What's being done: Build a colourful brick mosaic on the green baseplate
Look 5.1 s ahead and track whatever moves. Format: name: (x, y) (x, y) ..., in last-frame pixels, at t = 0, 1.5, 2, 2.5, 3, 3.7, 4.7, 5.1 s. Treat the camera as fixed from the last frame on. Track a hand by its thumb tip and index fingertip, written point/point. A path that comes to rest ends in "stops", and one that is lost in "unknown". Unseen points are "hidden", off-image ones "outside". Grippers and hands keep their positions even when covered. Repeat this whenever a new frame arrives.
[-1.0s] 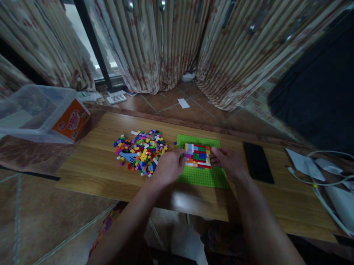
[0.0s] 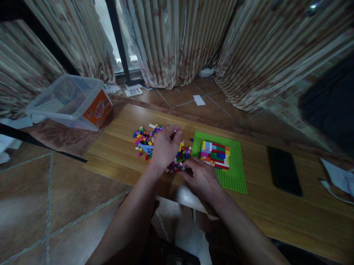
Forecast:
small yellow brick: (183, 165) (229, 154) (227, 153) (227, 153) (227, 153) (227, 153) hidden hidden
small white brick: hidden hidden hidden hidden hidden (188, 148) (229, 157) (228, 157)
left hand: (180, 133)/(182, 130) (194, 143)/(196, 142) (193, 144)/(196, 143) (193, 143)/(195, 143) (184, 137)/(185, 135) (178, 137)/(181, 135) (190, 143)/(192, 142) (190, 143)/(193, 143)
right hand: (182, 171)/(183, 171) (229, 153)/(229, 156) (233, 151)/(231, 156) (225, 152)/(226, 157) (235, 145)/(232, 149) (190, 150)/(186, 149) (229, 158)/(228, 158) (226, 156)/(227, 157)

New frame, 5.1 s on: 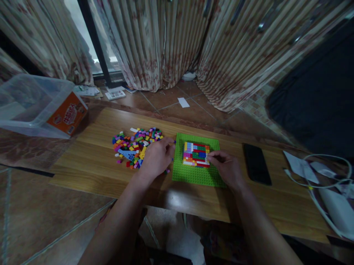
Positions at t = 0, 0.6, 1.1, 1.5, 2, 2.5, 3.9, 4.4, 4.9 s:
small pale pink brick: hidden hidden hidden hidden hidden (157, 162) (213, 157) (211, 155) (210, 156)
left hand: (172, 147)/(176, 146) (181, 154)/(183, 152) (182, 154)/(185, 154) (180, 151)/(186, 148) (139, 133)/(142, 128) (144, 135)/(149, 132) (181, 157)/(185, 157) (180, 156)/(184, 155) (178, 155)/(182, 154)
right hand: (207, 156)/(208, 157) (203, 156)/(209, 156) (221, 146)/(219, 154) (199, 146)/(197, 150) (163, 167)/(160, 166) (158, 163)/(156, 165) (213, 158)/(214, 153) (208, 154)/(210, 155) (207, 154)/(209, 158)

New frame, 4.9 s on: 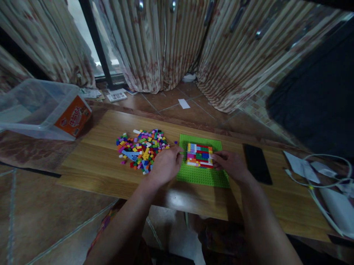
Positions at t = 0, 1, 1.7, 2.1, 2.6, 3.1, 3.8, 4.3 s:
small light blue brick: hidden hidden (155, 168) (158, 166) (157, 163) (191, 149) (201, 154) (199, 155)
left hand: (180, 155)/(183, 155) (134, 127)/(136, 125) (134, 129)/(135, 127) (135, 130)/(136, 127) (139, 130)/(139, 128) (152, 137)/(155, 134) (157, 137)/(159, 134) (157, 138)/(159, 135)
right hand: (208, 155)/(211, 158) (166, 180)/(162, 179) (152, 172)/(151, 169) (156, 168)/(156, 168) (156, 167)/(154, 167) (192, 150)/(189, 150) (207, 151)/(205, 152) (200, 150)/(211, 143)

